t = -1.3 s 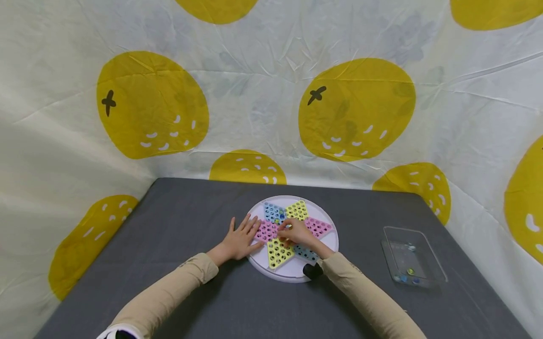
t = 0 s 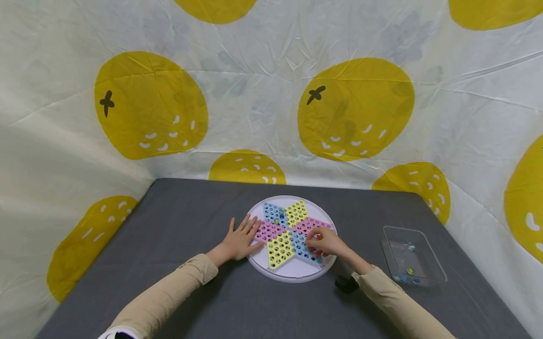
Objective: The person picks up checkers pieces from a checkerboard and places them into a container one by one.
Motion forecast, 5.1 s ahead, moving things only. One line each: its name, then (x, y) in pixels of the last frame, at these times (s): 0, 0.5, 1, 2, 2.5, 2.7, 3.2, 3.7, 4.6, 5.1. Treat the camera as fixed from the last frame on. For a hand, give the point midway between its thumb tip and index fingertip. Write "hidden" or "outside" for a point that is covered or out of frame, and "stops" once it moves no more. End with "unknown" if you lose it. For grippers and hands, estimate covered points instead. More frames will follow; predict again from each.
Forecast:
dark blue marble: (305, 242) (321, 243) (340, 242) (371, 243) (393, 245) (400, 248) (413, 251) (396, 271) stops
right hand: (312, 244) (327, 244) (346, 244) (379, 243) (401, 248) (409, 251) (421, 254) (422, 255) (399, 243) (367, 230)

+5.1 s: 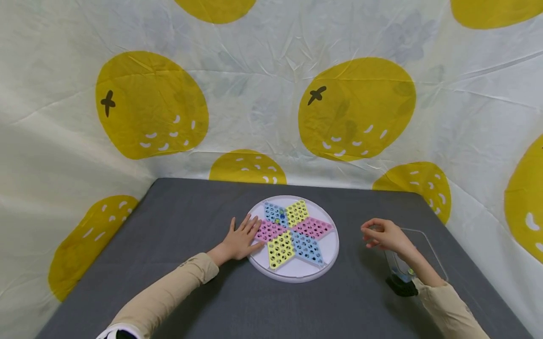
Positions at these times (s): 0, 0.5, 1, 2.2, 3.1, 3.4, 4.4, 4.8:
yellow-green marble: (277, 221) (277, 221) (277, 221) (277, 221) (276, 222) (278, 222) (296, 231) (309, 233)
right hand: (368, 230) (338, 225) (309, 222) (280, 221) (280, 224) (283, 224) (304, 233) (317, 235)

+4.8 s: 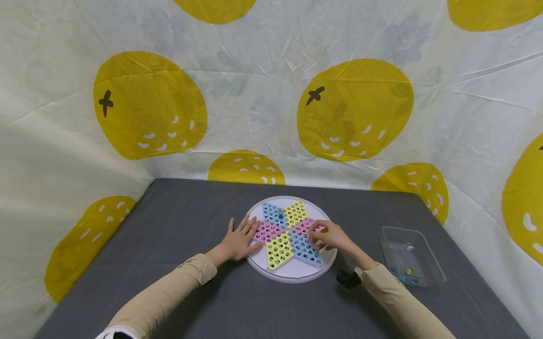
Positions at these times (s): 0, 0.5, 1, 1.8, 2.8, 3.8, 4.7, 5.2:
yellow-green marble: (308, 234) (326, 236) (342, 242) (368, 247) (402, 248) (390, 246) stops
right hand: (315, 235) (332, 237) (349, 243) (376, 249) (410, 252) (423, 255) (378, 231) (347, 224)

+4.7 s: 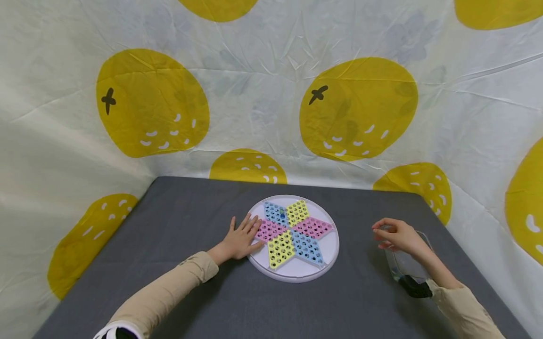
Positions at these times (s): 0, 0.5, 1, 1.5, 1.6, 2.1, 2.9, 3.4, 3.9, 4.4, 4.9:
dark blue marble: (283, 215) (283, 215) (283, 215) (283, 215) (283, 215) (283, 215) (283, 215) (282, 215) (284, 215) (289, 221) (300, 228)
right hand: (380, 231) (348, 224) (327, 220) (313, 218) (311, 218) (296, 218) (288, 217) (288, 217) (290, 218) (295, 223) (308, 230)

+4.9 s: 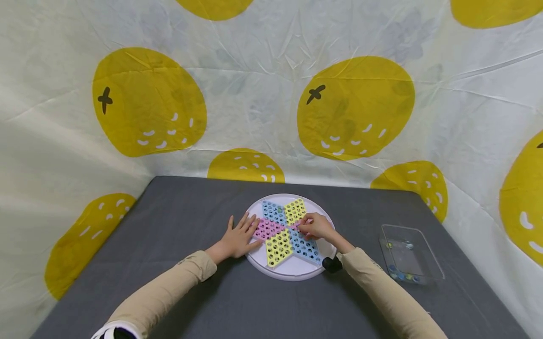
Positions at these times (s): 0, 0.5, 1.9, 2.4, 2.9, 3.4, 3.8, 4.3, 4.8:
dark blue marble: (298, 227) (312, 236) (363, 250) (383, 253) (407, 257) (413, 256) (413, 253) (392, 263) (392, 263)
right hand: (306, 229) (319, 238) (369, 252) (391, 256) (414, 261) (422, 259) (421, 255) (418, 252) (407, 246)

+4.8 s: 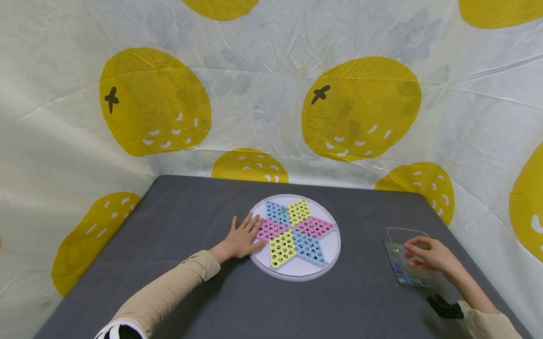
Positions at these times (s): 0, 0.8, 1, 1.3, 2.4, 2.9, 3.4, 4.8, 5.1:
right hand: (412, 248) (368, 230) (356, 227) (343, 225) (299, 215) (291, 209) stops

